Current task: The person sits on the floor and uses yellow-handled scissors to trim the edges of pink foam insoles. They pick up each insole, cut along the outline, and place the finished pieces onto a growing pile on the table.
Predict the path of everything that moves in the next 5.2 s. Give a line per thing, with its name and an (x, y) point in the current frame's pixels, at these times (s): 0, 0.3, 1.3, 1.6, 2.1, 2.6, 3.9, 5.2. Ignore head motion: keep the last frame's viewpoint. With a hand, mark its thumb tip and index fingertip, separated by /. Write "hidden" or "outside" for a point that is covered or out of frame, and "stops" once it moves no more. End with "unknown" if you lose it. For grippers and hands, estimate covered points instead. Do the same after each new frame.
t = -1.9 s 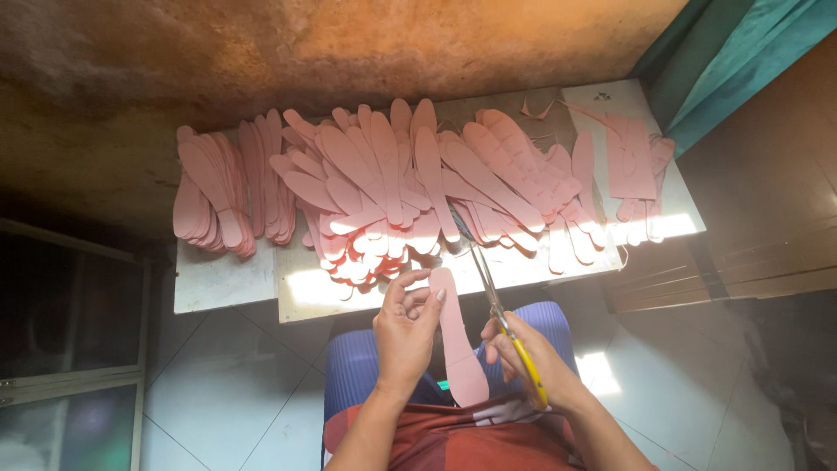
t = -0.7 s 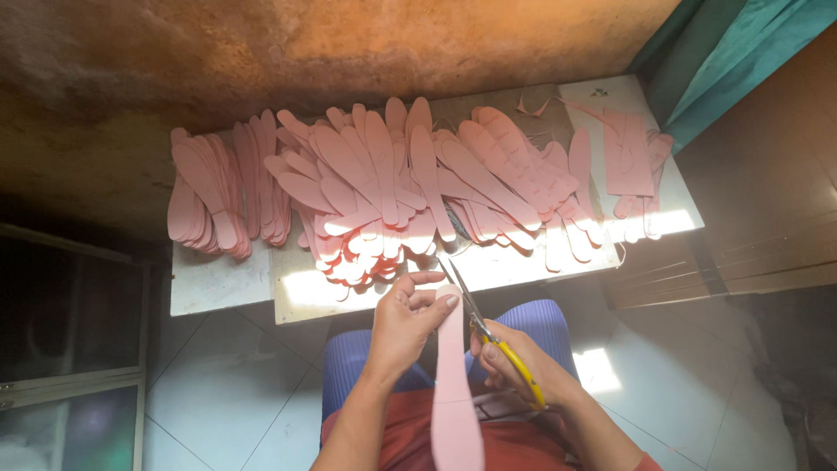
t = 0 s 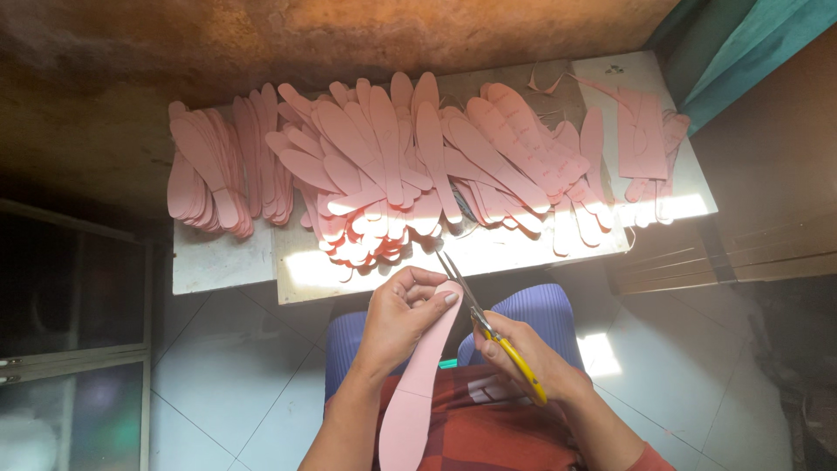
pink foam insole: (417, 382) (414, 385) (416, 389) (419, 388) (420, 387) (420, 388) (482, 365) (471, 388)
left hand: (450, 297)/(446, 283) (446, 300)/(441, 286) (445, 301)/(438, 290) (444, 301)/(437, 290) (448, 298)/(441, 288) (448, 299)/(442, 289) (404, 286)/(400, 270) (445, 306)/(437, 292)
right hand: (477, 342)/(485, 347) (474, 344)/(484, 349) (475, 351)/(483, 355) (474, 345)/(483, 357) (480, 352)/(481, 351) (474, 343)/(485, 353) (487, 333)/(478, 352) (473, 345)/(472, 361)

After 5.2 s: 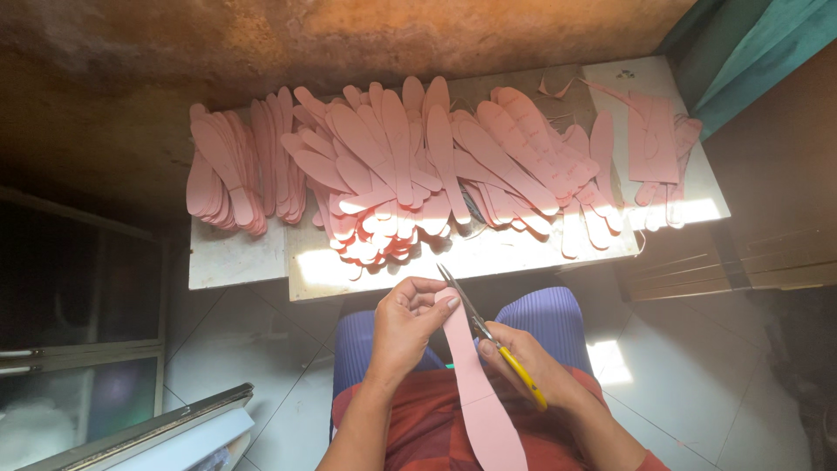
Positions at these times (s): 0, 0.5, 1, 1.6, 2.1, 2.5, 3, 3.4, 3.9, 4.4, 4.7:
yellow-handled scissors: (489, 338) (496, 330) (497, 329) (529, 311) (526, 294) (525, 289) (519, 295) (495, 327) (489, 339) (491, 343) (494, 345)
pink foam insole: (477, 387) (481, 387) (480, 385) (445, 244) (376, 124) stops
pink foam insole: (445, 162) (445, 162) (445, 162) (445, 162) (451, 153) (449, 135) (416, 327) (435, 371) (423, 386) (422, 392) (418, 393)
left hand: (452, 302)/(445, 288) (461, 298)/(455, 284) (464, 296)/(456, 285) (362, 226)/(359, 215) (472, 208)/(482, 190) (484, 179)/(485, 178) (440, 234)/(437, 222) (459, 292)/(463, 284) (457, 305)/(460, 301) (457, 311)/(459, 309) (457, 314)/(458, 312)
right hand: (480, 340)/(479, 357) (489, 334)/(483, 352) (489, 332)/(481, 346) (525, 296)/(519, 328) (527, 285)/(515, 313) (527, 280)/(516, 309) (517, 295)/(509, 318) (485, 339)/(474, 334) (478, 347)/(483, 355) (480, 348)/(493, 362) (481, 355)/(496, 366)

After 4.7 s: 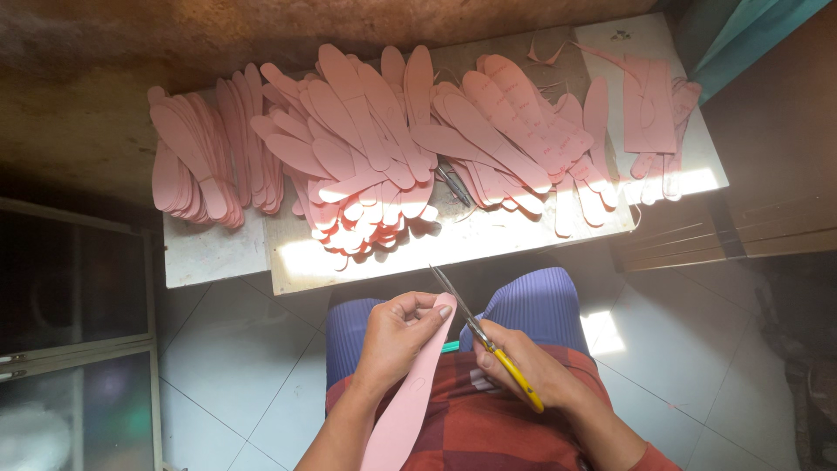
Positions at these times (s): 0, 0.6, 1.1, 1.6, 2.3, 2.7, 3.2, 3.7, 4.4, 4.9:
yellow-handled scissors: (485, 340) (489, 338) (502, 340) (498, 314) (501, 318) (500, 320) stops
pink foam insole: (409, 390) (412, 388) (414, 386) (394, 342) (405, 350) (399, 346) (392, 341) (382, 331) (377, 327) (374, 318)
left hand: (445, 310)/(447, 306) (451, 308)/(451, 307) (456, 309)/(456, 307) (465, 301)/(449, 258) (472, 290)/(471, 276) (470, 290)/(466, 274) (465, 292)/(463, 274) stops
right hand: (472, 353)/(488, 361) (478, 350)/(493, 360) (490, 352)/(507, 361) (495, 317)/(487, 337) (504, 328)/(479, 330) (505, 328)/(483, 336) (505, 328)/(486, 341) (501, 331)/(486, 340) (498, 332)/(499, 344) (496, 330)/(498, 345)

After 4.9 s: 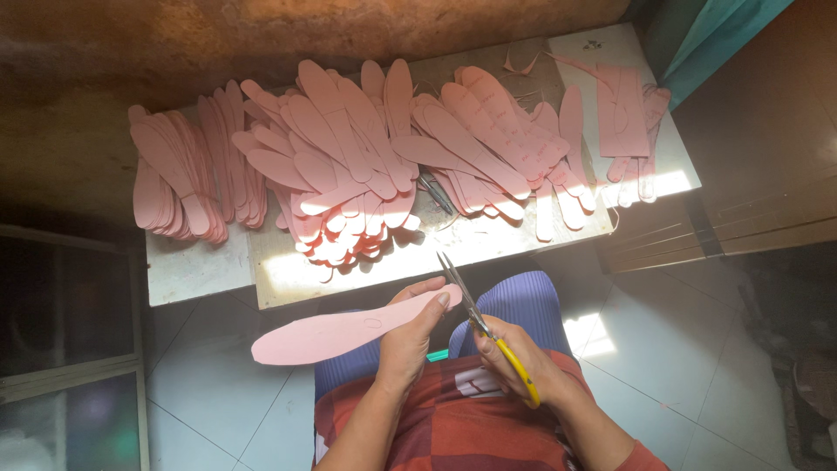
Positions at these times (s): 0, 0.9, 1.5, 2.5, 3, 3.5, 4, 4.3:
yellow-handled scissors: (485, 330) (483, 330) (481, 334) (479, 339) (477, 332) (481, 319) (480, 310) (474, 310)
pink foam insole: (357, 328) (359, 302) (363, 275) (362, 259) (365, 237) (322, 131) hidden hidden
left hand: (443, 298)/(443, 281) (456, 298)/(447, 284) (441, 299)/(424, 279) (440, 305)/(426, 281) (435, 293)/(415, 255) (375, 210)/(376, 189) (419, 205)/(413, 183) (365, 164)/(351, 152)
right hand: (479, 335)/(482, 351) (479, 337)/(477, 351) (473, 343)/(481, 356) (472, 347)/(479, 360) (474, 338)/(467, 353) (480, 320)/(472, 340) (481, 312)/(472, 334) (474, 311)/(464, 332)

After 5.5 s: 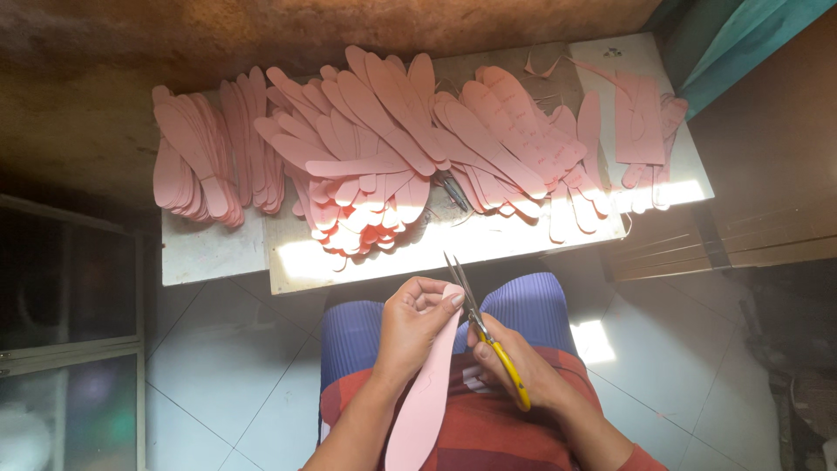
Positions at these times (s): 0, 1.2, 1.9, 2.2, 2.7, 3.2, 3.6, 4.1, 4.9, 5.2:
yellow-handled scissors: (485, 334) (488, 332) (491, 333) (494, 334) (500, 334) (506, 334) (498, 315) stops
pink foam insole: (429, 385) (444, 383) (437, 384) (430, 384) (429, 385) (427, 386) (400, 319) (399, 321) (392, 309) (395, 314)
left hand: (458, 298)/(452, 292) (464, 296)/(458, 290) (465, 297)/(458, 294) (467, 300)/(461, 295) (474, 305)/(467, 299) (457, 298)/(466, 292) (478, 281)/(473, 259) (477, 281)/(474, 266) (470, 277)/(471, 265) (477, 282)/(476, 268)
right hand: (473, 346)/(474, 346) (478, 340)/(481, 348) (483, 343)/(489, 354) (484, 344)/(491, 349) (500, 347)/(500, 353) (505, 341)/(505, 352) (497, 317)/(481, 333) (504, 320)/(478, 327) (504, 321)/(486, 335) (509, 319)/(476, 321)

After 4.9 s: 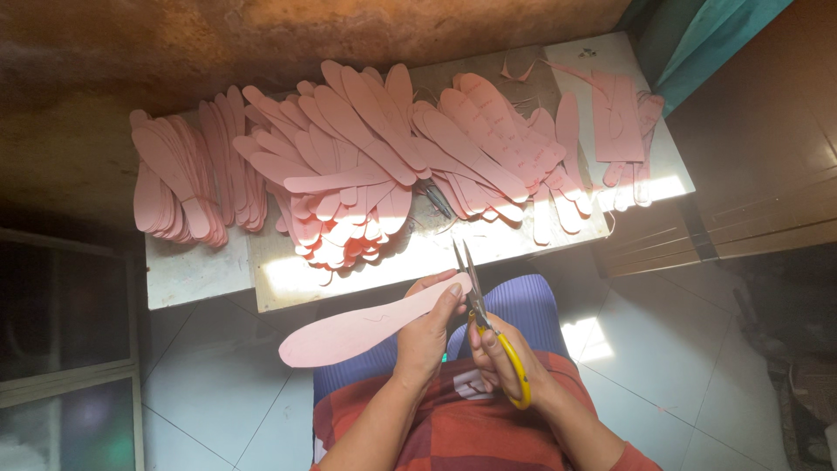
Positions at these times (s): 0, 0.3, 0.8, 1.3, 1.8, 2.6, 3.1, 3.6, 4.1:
pink foam insole: (377, 324) (380, 329) (375, 319) (372, 314) (371, 303) (382, 273) (381, 256) (393, 241) (398, 235)
left hand: (454, 288)/(455, 275) (461, 293)/(460, 278) (456, 292)/(459, 280) (454, 297)/(458, 284) (455, 298)/(457, 286) (465, 293)/(456, 278) (461, 296)/(451, 277) (455, 291)/(433, 269) (457, 294)/(444, 275)

